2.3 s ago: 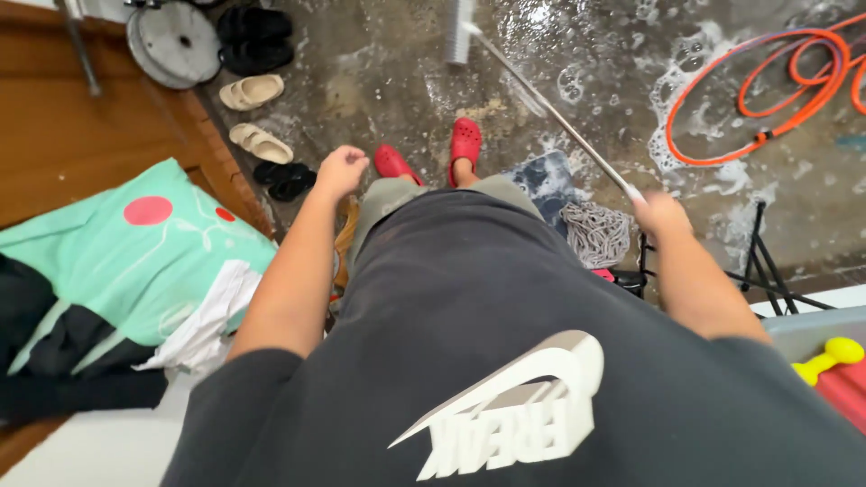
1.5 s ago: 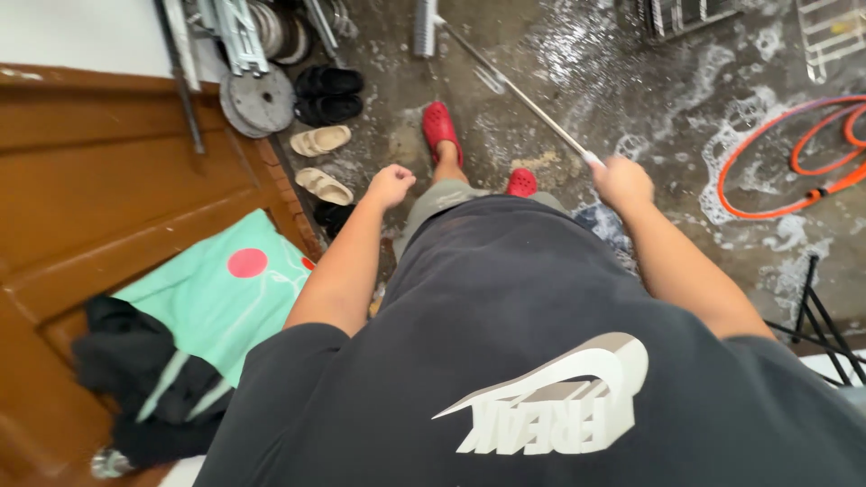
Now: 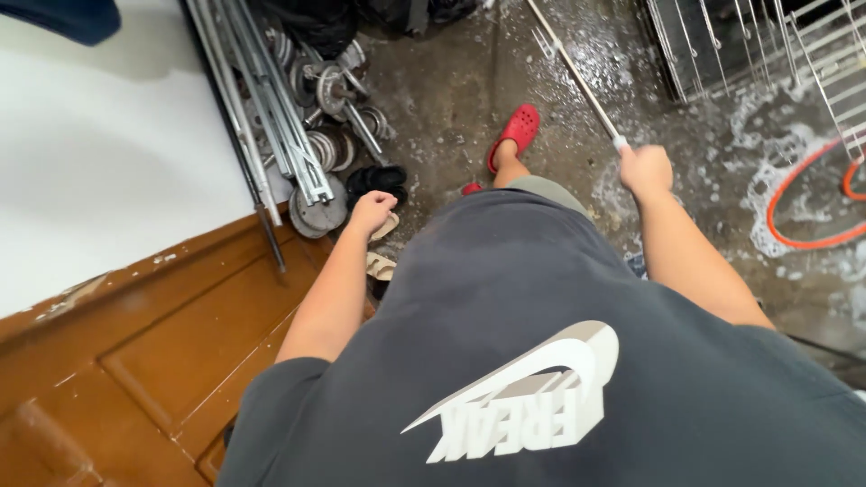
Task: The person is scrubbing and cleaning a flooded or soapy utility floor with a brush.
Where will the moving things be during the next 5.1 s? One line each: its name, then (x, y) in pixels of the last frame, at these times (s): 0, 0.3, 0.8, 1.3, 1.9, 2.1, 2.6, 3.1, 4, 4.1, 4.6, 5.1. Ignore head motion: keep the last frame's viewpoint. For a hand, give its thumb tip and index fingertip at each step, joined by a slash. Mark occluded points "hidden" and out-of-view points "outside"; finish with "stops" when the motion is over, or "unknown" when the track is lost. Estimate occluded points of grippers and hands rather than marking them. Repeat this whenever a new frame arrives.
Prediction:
long-handled white floor brush: (566, 60) (573, 11) (676, 204) (620, 230) (690, 248) (797, 249) (751, 285) outside outside outside outside outside
left hand: (394, 199)/(393, 200) (380, 143)/(377, 143) outside (590, 14)/(585, 9) (636, 50)/(628, 52) (670, 81)/(659, 77) (799, 200)/(791, 194) outside outside outside outside outside
right hand: (620, 146)/(633, 162) (623, 92)/(639, 106) (704, 322)/(716, 346) (535, 280)/(545, 283) (605, 290)/(607, 289) (696, 290)/(696, 289) (677, 364)/(679, 359) (858, 287)/(856, 280) outside outside outside outside

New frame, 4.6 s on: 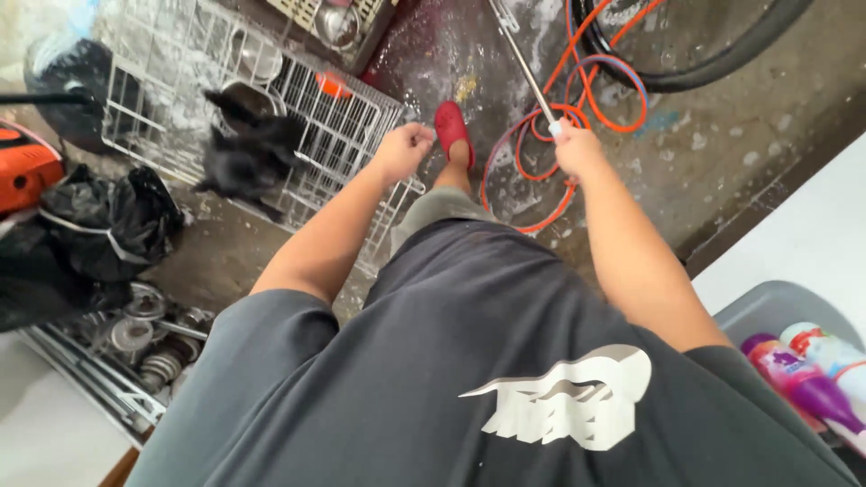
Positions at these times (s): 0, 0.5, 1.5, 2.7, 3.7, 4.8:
long-handled white floor brush: (516, 47) (599, 73) outside outside outside outside
left hand: (426, 142)/(427, 135) (438, 44)/(436, 39) outside outside outside outside
right hand: (560, 140)/(561, 123) (672, 191)/(671, 184) outside outside outside outside

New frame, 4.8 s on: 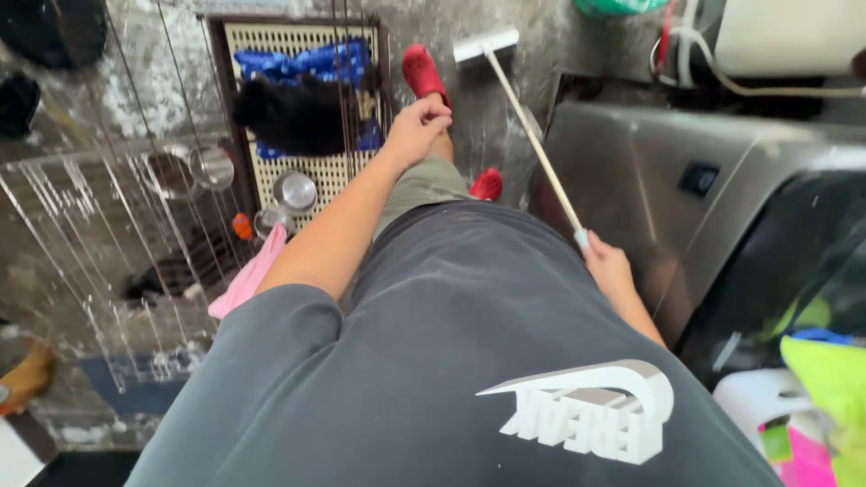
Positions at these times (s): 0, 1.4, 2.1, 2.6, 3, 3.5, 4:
long-handled white floor brush: (532, 135) outside outside outside outside outside outside
brown wire pet cage with cream floor: (291, 129) (291, 129) (291, 129) (291, 129) (291, 129) (291, 129) (314, 136)
left hand: (447, 121)/(447, 114) outside outside outside outside outside outside
right hand: (583, 241)/(585, 226) outside outside outside outside outside outside

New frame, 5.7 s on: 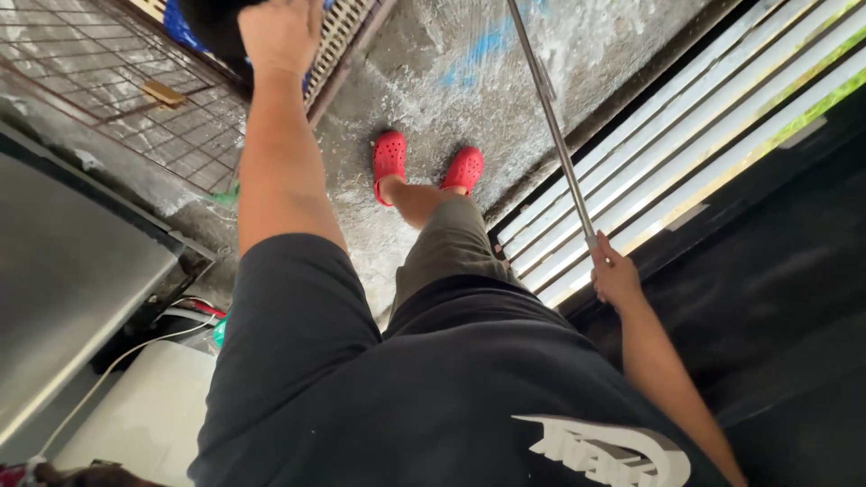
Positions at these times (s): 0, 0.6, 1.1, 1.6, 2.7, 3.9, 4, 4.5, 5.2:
long-handled white floor brush: (547, 106) (525, 120) (494, 133) (383, 277) (260, 186) (218, 304) (228, 288) (327, 210) (273, 305)
brown wire pet cage with cream floor: (203, 61) (127, 36) (44, 8) outside stops
right hand: (591, 250)/(595, 234) (546, 236)/(553, 223) (496, 201)/(500, 180) (402, 378)/(412, 361) (248, 287)/(269, 273) (176, 422)/(193, 412) (186, 404)/(203, 396) (315, 253)/(322, 248) (217, 411)/(236, 406)

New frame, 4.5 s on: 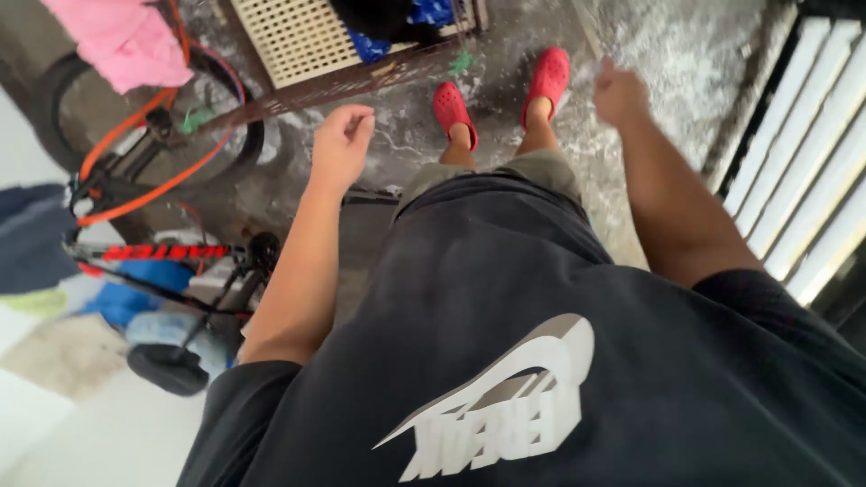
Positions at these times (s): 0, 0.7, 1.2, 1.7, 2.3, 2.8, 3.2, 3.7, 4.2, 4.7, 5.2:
long-handled white floor brush: (587, 24) (593, 147) (691, 14) outside outside outside (766, 1) (683, 71) (726, 157) (666, 93) (636, 228)
left hand: (371, 117)/(369, 110) (480, 22)/(483, 11) outside outside outside unknown
right hand: (601, 82)/(604, 78) (602, 272)/(615, 270) (664, 148)/(664, 144) outside outside outside (642, 26)/(630, 51) (592, 27)/(582, 40) (633, 126)/(618, 137) outside (620, 208)/(607, 204)

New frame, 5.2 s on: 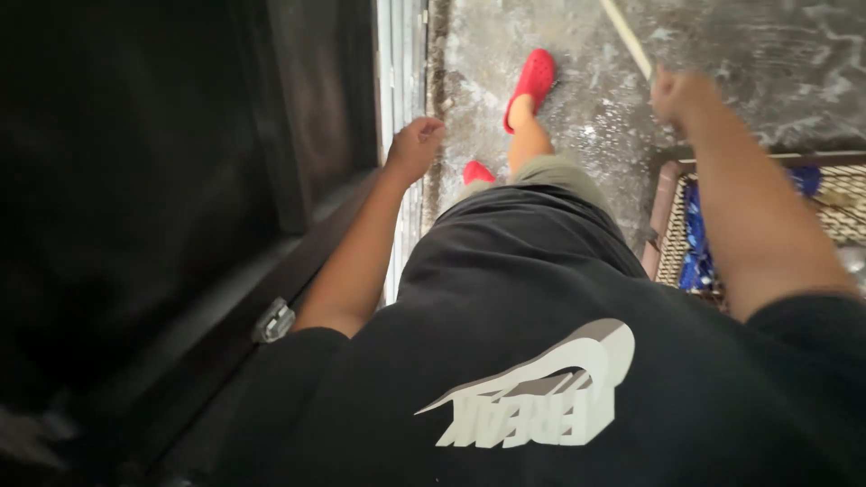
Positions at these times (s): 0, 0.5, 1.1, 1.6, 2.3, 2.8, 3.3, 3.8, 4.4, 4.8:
long-handled white floor brush: (625, 34) outside (641, 143) outside (566, 162) (659, 191) (697, 196) (785, 175) (780, 159) outside
left hand: (442, 131)/(441, 126) (501, 23)/(498, 16) outside outside outside outside outside outside outside outside
right hand: (654, 90)/(657, 79) (681, 106)/(682, 83) (597, 259)/(591, 261) (653, 75)/(662, 70) (465, 191)/(462, 191) (579, 223)/(567, 229) (601, 239)/(589, 236) (697, 196)/(670, 201) (695, 204)/(674, 218) (843, 153)/(798, 168)

